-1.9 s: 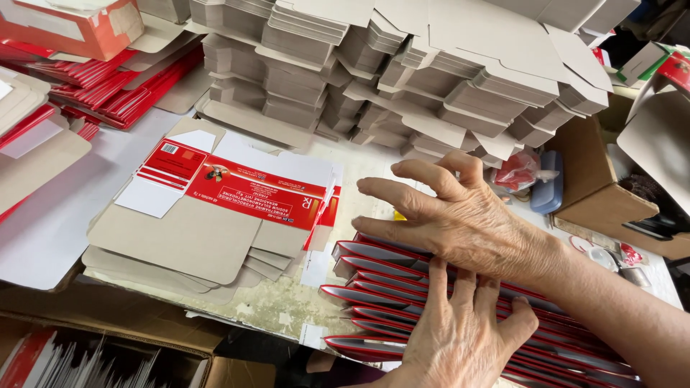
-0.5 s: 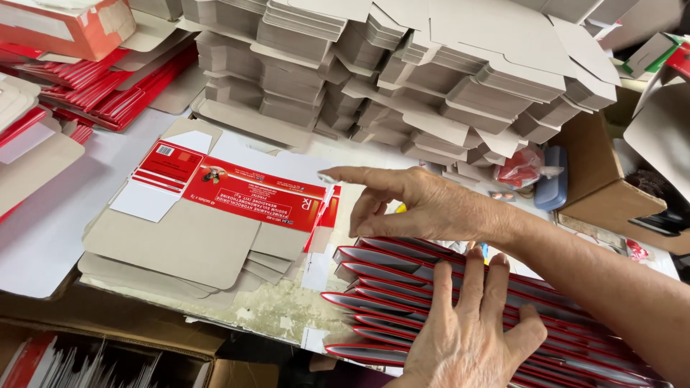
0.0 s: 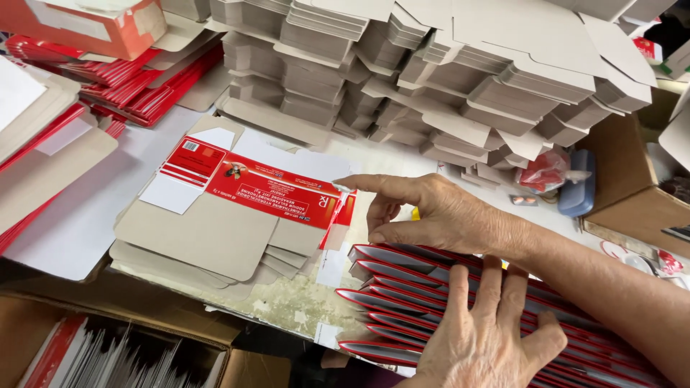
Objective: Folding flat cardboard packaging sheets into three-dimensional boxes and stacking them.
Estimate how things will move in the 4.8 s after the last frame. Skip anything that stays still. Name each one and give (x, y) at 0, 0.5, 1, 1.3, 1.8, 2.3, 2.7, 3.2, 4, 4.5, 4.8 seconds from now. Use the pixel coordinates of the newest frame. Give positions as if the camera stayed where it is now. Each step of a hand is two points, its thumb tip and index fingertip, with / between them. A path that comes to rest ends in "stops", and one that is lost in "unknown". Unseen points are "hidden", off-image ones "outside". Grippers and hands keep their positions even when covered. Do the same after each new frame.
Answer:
bundle of folded red cartons: (496, 323) (490, 332) (478, 337) (502, 349) (513, 310) (502, 294) (498, 301) (502, 306) (506, 306) (499, 305) (498, 305)
left hand: (544, 358)/(539, 314) (513, 355)/(525, 310) (487, 358)/(501, 333) (516, 364)/(535, 339) (498, 334)/(539, 287) (486, 360)/(513, 254) (344, 207)/(353, 203) (360, 227)/(363, 223) (361, 222)/(367, 222) (378, 229)/(370, 228) (368, 240)/(360, 233)
right hand: (373, 240)/(341, 180) (479, 164)/(469, 102) (581, 264)/(611, 204) (493, 256)/(505, 207) (646, 318)/(656, 229) (516, 363)/(551, 221) (525, 370)/(565, 225) (526, 374)/(573, 230) (523, 371)/(577, 237) (518, 371)/(558, 234) (517, 368)/(566, 236)

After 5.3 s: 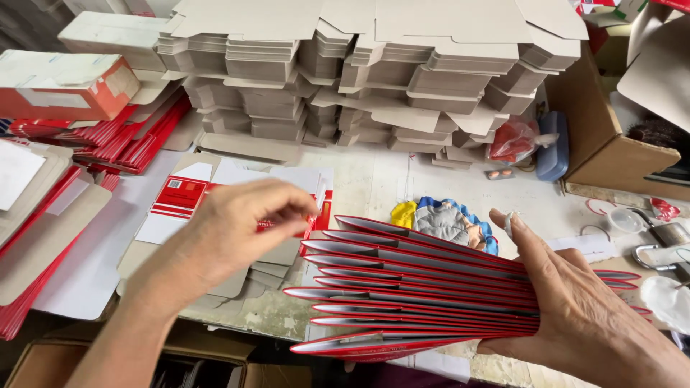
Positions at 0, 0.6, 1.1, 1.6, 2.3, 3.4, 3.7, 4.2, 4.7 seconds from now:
bundle of folded red cartons: (464, 291) (466, 293) (469, 291) (469, 291) (463, 293) (464, 298) (465, 288) (431, 276) (372, 253)
left hand: (300, 220)/(307, 202) (325, 232)/(325, 224) (327, 229)/(327, 220) (332, 228)/(328, 217) (309, 203)/(299, 212) (330, 234)/(331, 229) (344, 196)/(336, 180) (426, 301)/(441, 247) (380, 313)/(402, 207)
right hand: (486, 354)/(506, 212) (497, 360)/(506, 209) (496, 360)/(510, 212) (500, 364)/(513, 217) (497, 362)/(516, 222) (496, 366)/(511, 220) (495, 358)/(517, 214) (644, 339)/outside outside

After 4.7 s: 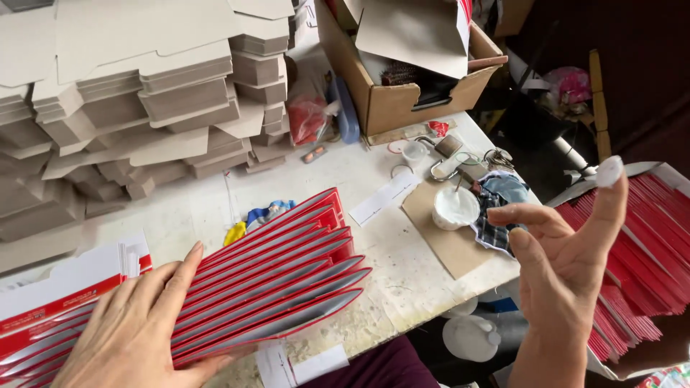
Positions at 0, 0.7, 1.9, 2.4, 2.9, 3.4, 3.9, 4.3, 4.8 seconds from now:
bundle of folded red cartons: (178, 313) (173, 299) (186, 285) (194, 291) (191, 292) (191, 301) (191, 298) (191, 295) (186, 303)
left hand: (222, 362)/(190, 246) (211, 350)/(189, 241) (209, 334)/(183, 227) (202, 334)/(187, 240) (203, 326)/(191, 242) (210, 337)/(196, 249) (211, 338)/(197, 246) (202, 340)/(197, 248) (205, 346)/(199, 252)
right hand: (515, 231)/(613, 172) (441, 242)/(457, 186) (348, 272)/(370, 192) (354, 302)/(381, 237) (360, 337)/(379, 288) (378, 313)/(354, 291) (374, 304)/(348, 294) (381, 306)/(377, 257) (367, 300)/(369, 278)

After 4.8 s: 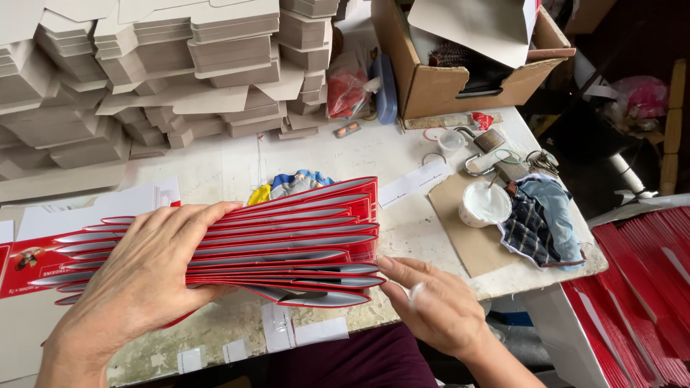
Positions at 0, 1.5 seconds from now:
left hand: (226, 294)/(232, 205) (228, 308)/(227, 211)
right hand: (387, 282)/(395, 259) (417, 275)/(389, 257)

